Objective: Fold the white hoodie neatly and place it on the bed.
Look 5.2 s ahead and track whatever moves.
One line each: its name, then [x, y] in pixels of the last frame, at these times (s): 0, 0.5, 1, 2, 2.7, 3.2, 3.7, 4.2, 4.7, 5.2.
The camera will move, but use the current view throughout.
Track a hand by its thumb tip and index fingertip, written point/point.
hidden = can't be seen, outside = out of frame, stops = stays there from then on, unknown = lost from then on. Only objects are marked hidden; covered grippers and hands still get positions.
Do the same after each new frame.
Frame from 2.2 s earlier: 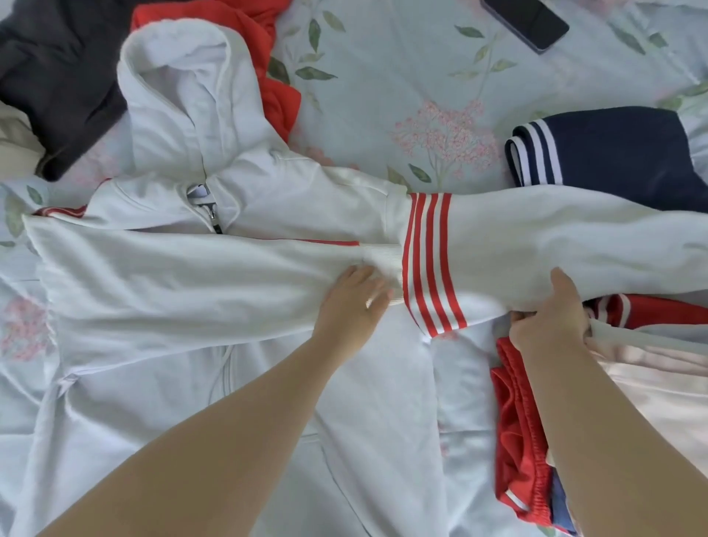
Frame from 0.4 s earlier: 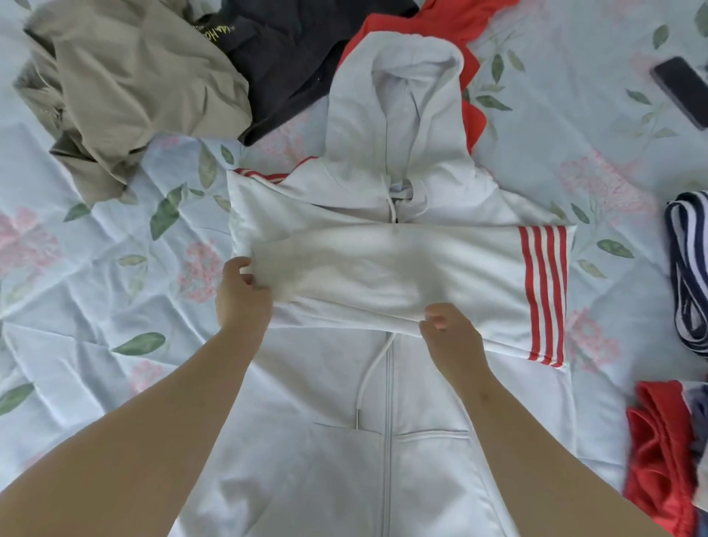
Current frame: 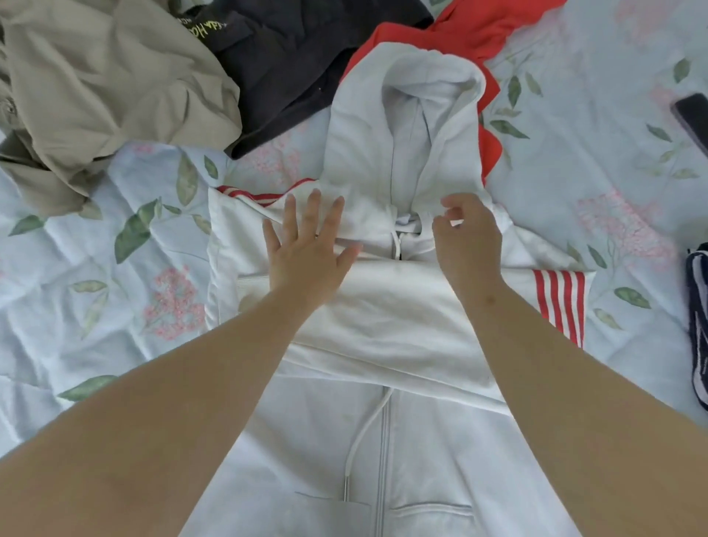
white hoodie with red stripes: [387, 371] [389, 350] [385, 356] [393, 396] [389, 443] [384, 433] [385, 436] [374, 455] [378, 456] [381, 507]
left hand: [354, 242]/[336, 196] [355, 263]/[337, 218] [317, 202]/[330, 221] [306, 345]/[314, 340] [318, 349]/[296, 341] [308, 357]/[285, 347] [318, 394]/[291, 370] outside/[345, 510] outside outside
right hand: [440, 218]/[440, 200] [431, 54]/[458, 36] [435, 197]/[430, 211] [477, 385]/[469, 374] [489, 373]/[477, 374] [483, 400]/[486, 391] [467, 412]/[474, 401] outside/[457, 523] outside outside

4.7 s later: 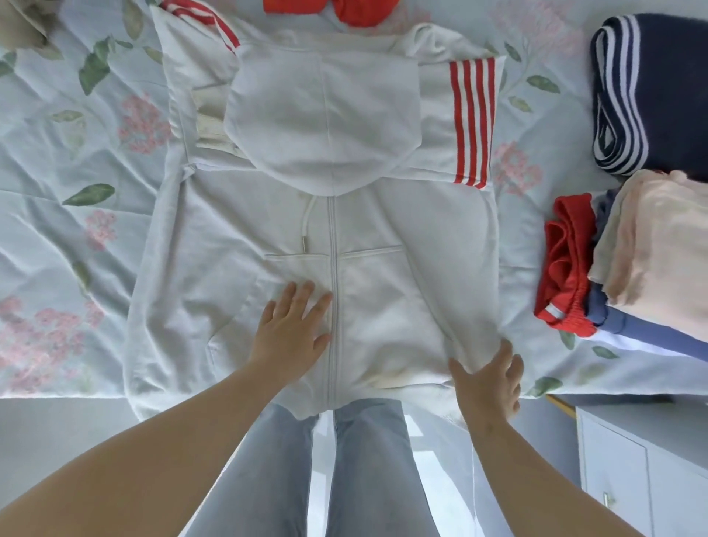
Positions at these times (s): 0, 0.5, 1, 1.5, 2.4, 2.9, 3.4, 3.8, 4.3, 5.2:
white hoodie with red stripes: [330, 221] [326, 230] [323, 225] [317, 206] [328, 186] [360, 121] [337, 123] [317, 129] [313, 124] [328, 137]
left hand: [328, 327]/[326, 286] [328, 351]/[325, 313] [356, 330]/[348, 328] [351, 303]/[337, 304] [299, 270]/[293, 260] [302, 42]/[305, 32] [272, 166]/[257, 107] [194, 111]/[210, 96] [175, 60]/[157, 81] [335, 37]/[332, 39]
right hand: [451, 359]/[501, 341] [433, 361]/[437, 352] [425, 271]/[424, 269] [372, 260]/[338, 202] [426, 179]/[432, 183] [525, 33]/[523, 23] [374, 103]/[368, 82] [308, 80]/[317, 51] [319, 49]/[327, 1] [479, 70]/[482, 69]

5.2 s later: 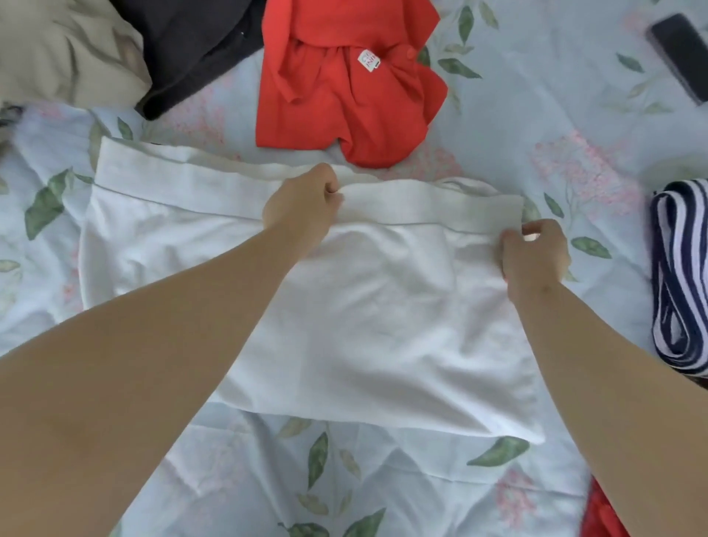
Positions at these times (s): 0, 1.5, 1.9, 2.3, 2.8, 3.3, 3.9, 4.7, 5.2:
white hoodie with red stripes: [321, 299] [331, 292] [318, 297] [324, 295] [292, 319] [255, 316] outside [294, 498] [321, 501]
left hand: [336, 190]/[333, 191] [345, 330]/[349, 268] [326, 237]/[330, 171] [343, 229]/[346, 174] [323, 229]/[332, 214] [40, 57]/outside outside [231, 427]/[197, 382] [245, 403]/[261, 377]
right hand: [512, 232]/[516, 229] [471, 384]/[522, 419] [334, 358]/[352, 381] [336, 356]/[345, 358] [337, 398]/[346, 376] outside outside [384, 485]/[444, 456] [459, 457]/[455, 448]

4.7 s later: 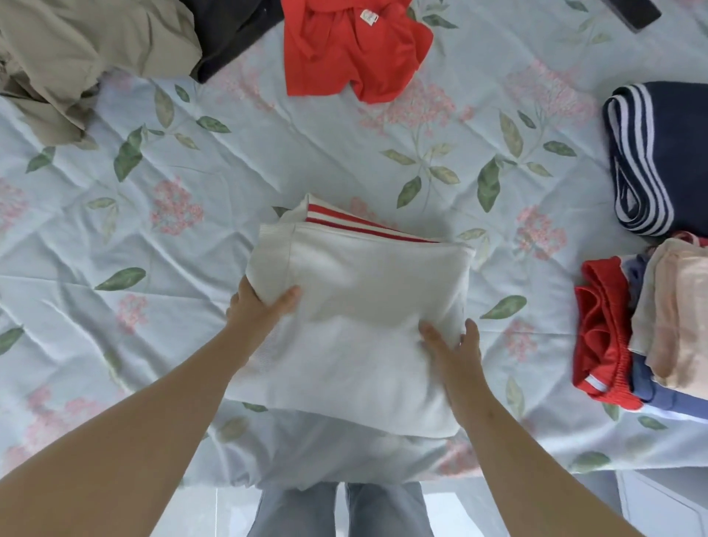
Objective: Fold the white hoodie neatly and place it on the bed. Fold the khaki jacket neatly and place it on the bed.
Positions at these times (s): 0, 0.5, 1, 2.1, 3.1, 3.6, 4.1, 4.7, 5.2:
white hoodie with red stripes: [356, 323] [383, 286] [491, 196] [513, 153] [434, 297] [430, 303] [430, 214] [598, 144] [631, 168]
folded navy garment with white stripes: [664, 157] [664, 157] [664, 157] [663, 136] [439, 212] [431, 212] [526, 143] [676, 188] [680, 154]
left hand: [302, 284]/[264, 276] [320, 238]/[322, 241] [498, 188]/[478, 144] [672, 115]/[663, 120] [397, 208]/[348, 187] [409, 204]/[355, 217] [522, 116]/[491, 131] [675, 184]/[616, 185] [687, 139]/[647, 105]
right hand: [420, 318]/[462, 313] [472, 275]/[469, 272] [623, 190]/[623, 180] outside [505, 221]/[527, 220] [490, 209]/[508, 221] [622, 132]/[616, 127] outside outside

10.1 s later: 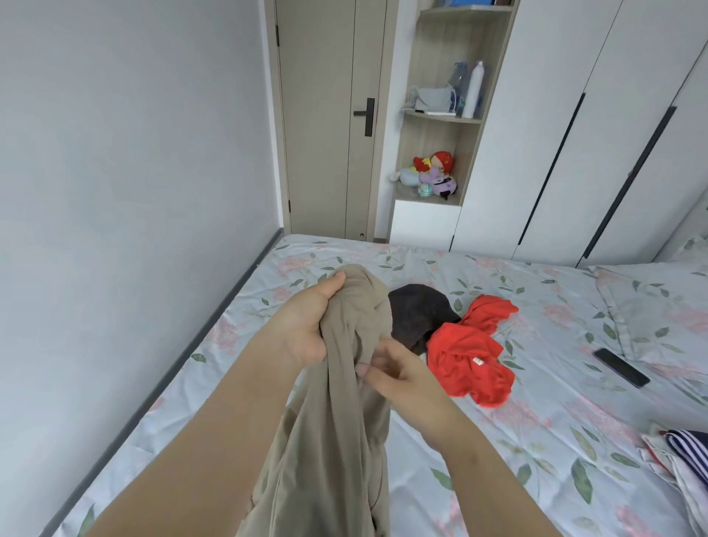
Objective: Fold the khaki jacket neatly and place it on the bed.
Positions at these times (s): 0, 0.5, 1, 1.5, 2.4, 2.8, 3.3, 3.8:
khaki jacket: [332, 415] [350, 406] [361, 384] [405, 395] [328, 377] [383, 409] [346, 401] [409, 420]
left hand: [349, 274]/[366, 289] [350, 337]/[330, 350] [316, 230]/[333, 237] [391, 336]/[390, 329] [305, 226]/[318, 238] [402, 343]/[406, 305] [375, 271]/[375, 285] [395, 356]/[411, 332]
right hand: [357, 366]/[353, 358] [445, 284]/[437, 292] [391, 329]/[404, 354] [442, 263]/[438, 277] [453, 302]/[448, 282] [431, 258]/[433, 239] [392, 388]/[393, 396] [397, 331]/[400, 325]

